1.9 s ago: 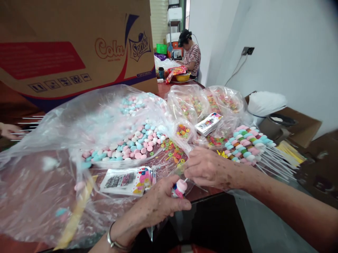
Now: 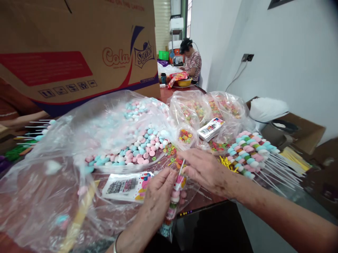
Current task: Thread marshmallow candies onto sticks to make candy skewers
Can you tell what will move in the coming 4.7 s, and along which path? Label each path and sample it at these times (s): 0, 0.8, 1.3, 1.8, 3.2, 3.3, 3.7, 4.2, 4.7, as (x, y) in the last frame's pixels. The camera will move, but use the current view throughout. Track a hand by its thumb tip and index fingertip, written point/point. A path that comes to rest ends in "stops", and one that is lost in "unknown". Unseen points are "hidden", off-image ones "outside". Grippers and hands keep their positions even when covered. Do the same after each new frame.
marshmallow candy skewer: (174, 195) (174, 195) (173, 213) (171, 219) (173, 199) (172, 200) (173, 200) (177, 197) (183, 197)
clear printed candy wrapper: (172, 204) (172, 201) (170, 218) (169, 223) (172, 203) (171, 204) (172, 203) (176, 201) (182, 203)
left hand: (178, 171)/(179, 183) (178, 176)/(175, 187) (182, 187)/(191, 205) (189, 193)/(187, 214) (180, 185)/(175, 199) (180, 186)/(176, 200) (181, 186)/(177, 199) (185, 180)/(181, 193) (190, 172)/(193, 187)
right hand: (184, 167)/(175, 156) (179, 182)/(182, 180) (187, 190)/(185, 195) (197, 203)/(184, 188) (230, 158)/(226, 161) (226, 159)/(224, 161) (228, 156)/(227, 158) (239, 149)/(238, 153) (194, 175)/(194, 188)

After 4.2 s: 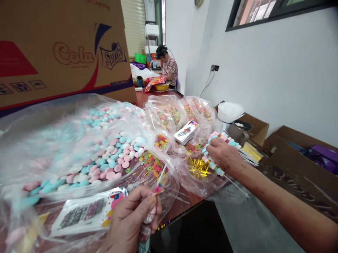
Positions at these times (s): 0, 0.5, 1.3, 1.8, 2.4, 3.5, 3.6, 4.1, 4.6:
marshmallow candy skewer: (149, 216) (157, 214) outside (161, 233) (128, 233) hidden hidden hidden hidden
clear printed candy wrapper: (148, 222) (155, 222) outside (160, 235) (127, 240) hidden hidden hidden hidden
clear printed candy wrapper: (89, 212) (89, 212) (89, 212) (89, 212) (89, 212) (89, 212) (89, 212) (100, 216) (118, 211)
left hand: (158, 194)/(155, 210) (164, 184)/(167, 200) (169, 241)/(168, 249) (167, 214)/(169, 224) (90, 182)/(135, 199) outside (75, 240)/(75, 241) (105, 210)/(103, 221) (121, 205)/(122, 213)
right hand: (211, 151)/(211, 155) (169, 186)/(169, 201) (168, 236)/(161, 241) (169, 214)/(165, 216) (150, 186)/(150, 197) (157, 223)/(159, 237) (157, 229)/(158, 243) (152, 197)/(149, 205) (137, 199)/(135, 198)

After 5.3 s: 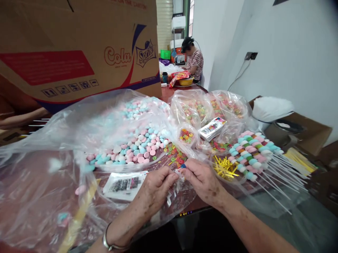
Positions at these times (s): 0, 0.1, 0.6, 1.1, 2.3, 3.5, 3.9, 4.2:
clear printed candy wrapper: (173, 184) (173, 184) (181, 184) (180, 181) (155, 191) (155, 196) (155, 202) (161, 226)
marshmallow candy skewer: hidden hidden hidden (262, 144) (201, 170) (186, 179) (181, 182) (183, 202)
left hand: (176, 174)/(170, 187) (176, 174)/(169, 188) (178, 181)/(177, 183) (180, 177)/(179, 187) (167, 181)/(164, 193) (167, 185)/(163, 193) (176, 200)/(175, 204) (189, 224)/(187, 218)
right hand: (183, 169)/(191, 179) (183, 169)/(193, 180) (212, 164)/(209, 161) (286, 159)/(281, 165) (240, 173)/(227, 169) (221, 173)/(213, 172) (216, 173)/(210, 175) (211, 183)/(209, 187)

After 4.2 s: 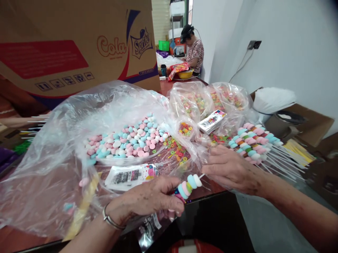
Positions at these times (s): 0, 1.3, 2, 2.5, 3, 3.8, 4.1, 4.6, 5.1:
clear printed candy wrapper: (160, 214) (163, 220) (155, 196) (155, 207) (156, 208) (167, 189) (167, 189) (172, 193) (178, 185)
marshmallow candy skewer: (181, 193) (183, 199) (176, 179) (176, 187) (176, 186) (173, 181) (173, 184) (175, 187) (179, 180)
left hand: (187, 212)/(185, 207) (192, 221)/(182, 212) (181, 193)/(177, 185) (189, 217)/(183, 196) (188, 214)/(186, 190) (186, 200)/(181, 193) (186, 202)/(183, 192) (189, 164)/(190, 184) (180, 157)/(186, 173)
right hand: (208, 174)/(206, 177) (210, 174)/(215, 181) (209, 163)/(211, 173) (200, 165)/(198, 166) (201, 165)/(202, 168) (197, 163)/(199, 166) (196, 165)/(197, 169) (189, 159)/(179, 153) (182, 165)/(184, 137)

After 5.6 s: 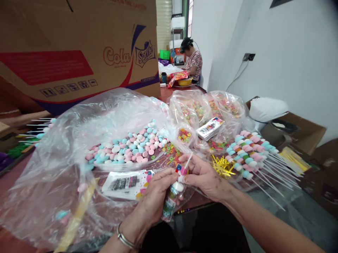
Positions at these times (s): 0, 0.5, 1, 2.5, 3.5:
clear printed candy wrapper: (172, 197) (166, 212) (169, 230) (150, 190) (162, 186)
marshmallow candy skewer: (174, 192) (170, 206) (173, 226) (150, 186) (162, 181)
gold twist tie: hidden hidden hidden (161, 149) (167, 161)
left hand: (181, 175)/(180, 181) (186, 190)/(187, 204) (198, 209)/(188, 226) (155, 167)/(152, 172) (167, 163)/(163, 167)
right hand: (182, 180)/(180, 167) (185, 183)/(183, 188) (198, 207)/(187, 201) (165, 145)/(164, 144) (171, 163)/(169, 167)

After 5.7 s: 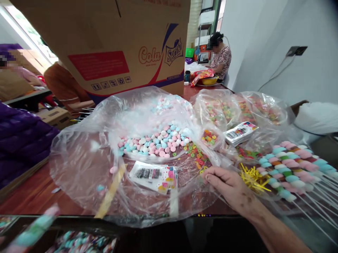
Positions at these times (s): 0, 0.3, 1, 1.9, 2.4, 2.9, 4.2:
clear printed candy wrapper: (153, 176) (153, 176) (156, 179) (168, 177) (186, 174) (194, 174) (187, 175)
right hand: (206, 176)/(204, 183) (196, 187)/(197, 196) (191, 183)/(188, 188) (180, 168)/(179, 166) (198, 165)/(201, 175) (200, 163)/(213, 177) (299, 192)/(285, 182)

